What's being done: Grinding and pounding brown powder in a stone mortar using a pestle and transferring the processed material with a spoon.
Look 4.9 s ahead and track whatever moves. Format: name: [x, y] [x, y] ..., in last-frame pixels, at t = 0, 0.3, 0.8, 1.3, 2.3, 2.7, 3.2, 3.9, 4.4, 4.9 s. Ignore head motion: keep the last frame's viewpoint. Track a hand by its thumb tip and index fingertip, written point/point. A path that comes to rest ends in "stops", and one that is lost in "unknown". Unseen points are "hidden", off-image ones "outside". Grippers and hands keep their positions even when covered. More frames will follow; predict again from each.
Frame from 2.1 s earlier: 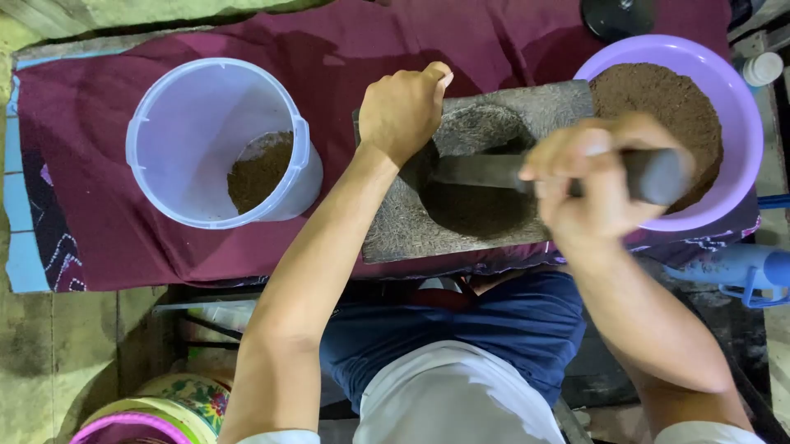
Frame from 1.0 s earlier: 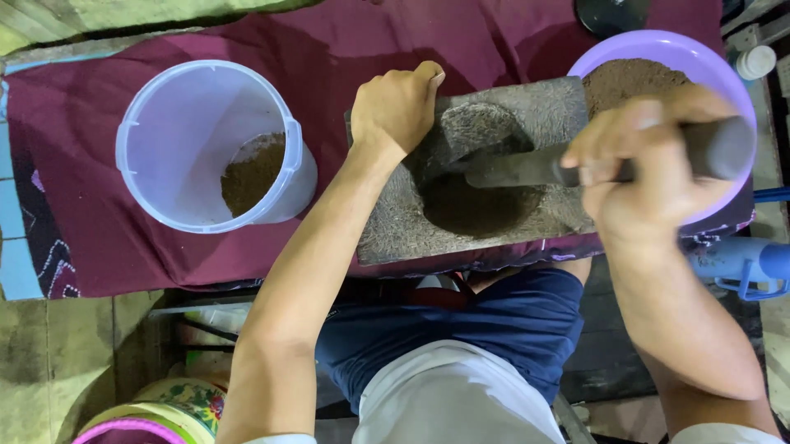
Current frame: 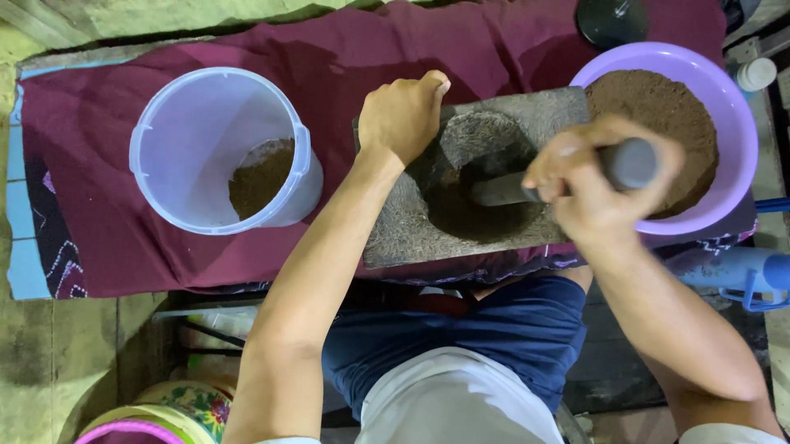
dark gray pestle: [549, 181] [537, 189] [573, 196] [564, 194] [540, 182] [546, 183] [574, 158] [536, 164] [582, 164] [588, 185]
right hand: [563, 151]/[598, 128] [542, 161]/[552, 170] [625, 172]/[644, 166] [605, 163]/[620, 168] [567, 147]/[573, 175] [572, 150]/[584, 175] [636, 117]/[655, 126] [562, 128]/[571, 124] [634, 124]/[650, 133] [644, 147]/[665, 158]

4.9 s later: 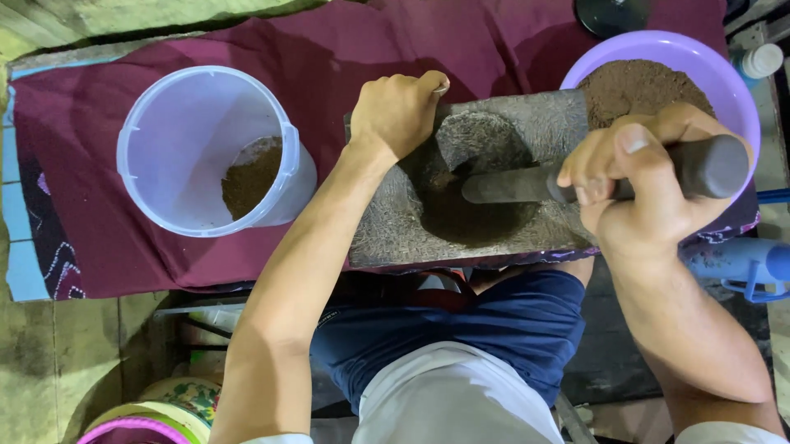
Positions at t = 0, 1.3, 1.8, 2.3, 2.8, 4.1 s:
dark gray pestle: [578, 180] [528, 189] [551, 176] [561, 186] [535, 188] [547, 176]
left hand: [432, 87]/[438, 83] [427, 88]/[428, 97] [436, 84]/[435, 86] [434, 86]/[432, 94] stops
right hand: [634, 141]/[655, 152] [547, 160]/[554, 145] [611, 138]/[616, 150] [617, 156]/[631, 172] [560, 157]/[557, 183] [592, 146]/[608, 162]

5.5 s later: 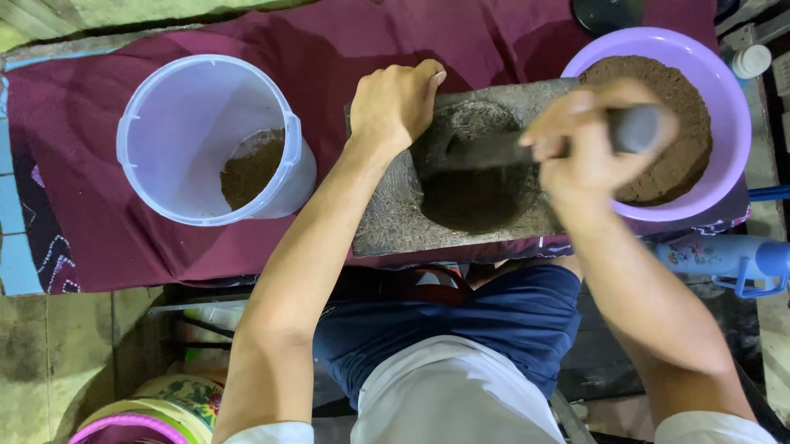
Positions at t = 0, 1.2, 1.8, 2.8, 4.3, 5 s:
dark gray pestle: [541, 146] [534, 165] [516, 157] [553, 172] [525, 172] [530, 173]
left hand: [432, 74]/[430, 76] [429, 78]/[430, 86] [428, 82]/[428, 84] [434, 78]/[431, 82] [421, 86]/[433, 91] [421, 89]/[432, 94]
right hand: [578, 104]/[593, 97] [556, 129]/[555, 149] [537, 116]/[545, 138] [608, 136]/[623, 137] [543, 135]/[547, 162] [546, 149]/[555, 169]

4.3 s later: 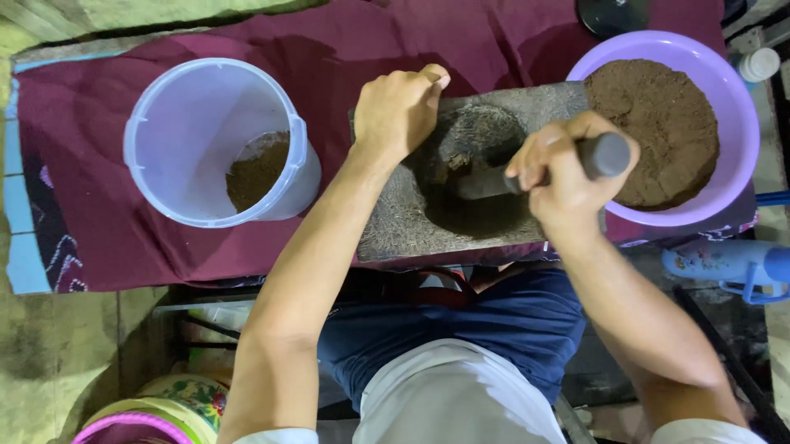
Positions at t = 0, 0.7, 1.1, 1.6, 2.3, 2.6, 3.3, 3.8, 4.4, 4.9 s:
dark gray pestle: [528, 176] [534, 178] [538, 182] [570, 166] [524, 190] [556, 173] [566, 200] [578, 188] [580, 157] [554, 163]
right hand: [547, 140]/[551, 167] [550, 153]/[559, 175] [553, 171]/[569, 158] [597, 159]/[611, 132] [536, 183]/[548, 202] [580, 184]/[614, 162] [596, 206]/[608, 213] [623, 177]/[632, 188] [641, 126]/[642, 134] [596, 134]/[602, 141]

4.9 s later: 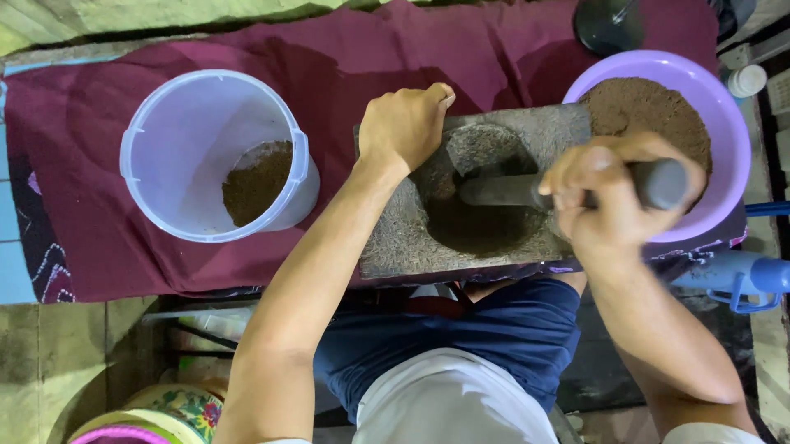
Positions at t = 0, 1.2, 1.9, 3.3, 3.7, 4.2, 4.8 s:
dark gray pestle: [555, 190] [543, 190] [543, 183] [544, 208] [529, 212] [525, 204] [586, 155]
left hand: [439, 99]/[442, 98] [433, 105]/[437, 107] [435, 104]/[436, 108] [436, 99]/[441, 105] [438, 99]/[443, 100] [431, 100]/[439, 95] [436, 85]/[442, 77]
right hand: [598, 163]/[605, 172] [583, 170]/[595, 178] [575, 164]/[585, 161] [560, 185]/[563, 204] [539, 190]/[547, 211] [530, 185]/[543, 185] [697, 100]/[690, 113]

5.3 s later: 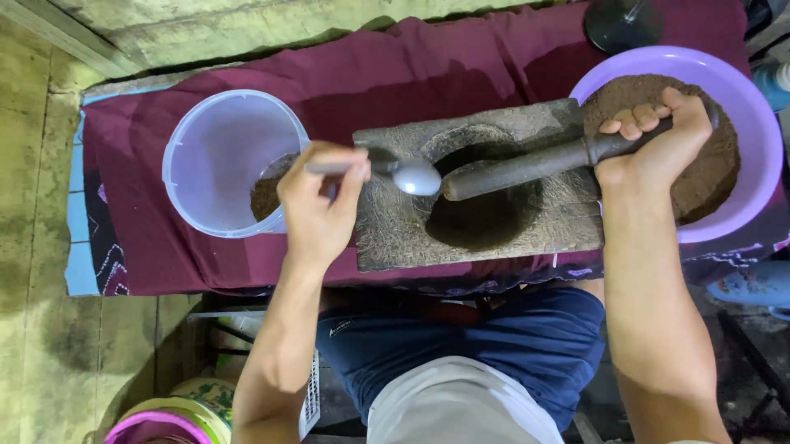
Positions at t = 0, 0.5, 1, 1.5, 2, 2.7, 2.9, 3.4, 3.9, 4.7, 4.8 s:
metal spoon: [378, 170] [360, 209] [355, 216] [396, 169] [405, 181] [413, 201] [404, 201] [402, 194] [416, 201] stops
left hand: [371, 163]/[365, 158] [340, 223]/[349, 211] [315, 237]/[325, 201] [368, 204]/[393, 157] [387, 211]/[405, 174] [387, 227]/[413, 196] [374, 233]/[398, 192] [375, 228]/[398, 183] [387, 242]/[407, 196] stops
right hand: [679, 98]/[676, 113] [673, 105]/[669, 119] [681, 107]/[673, 120] [687, 106]/[678, 122] [684, 107]/[677, 122] [685, 109]/[678, 124] stops

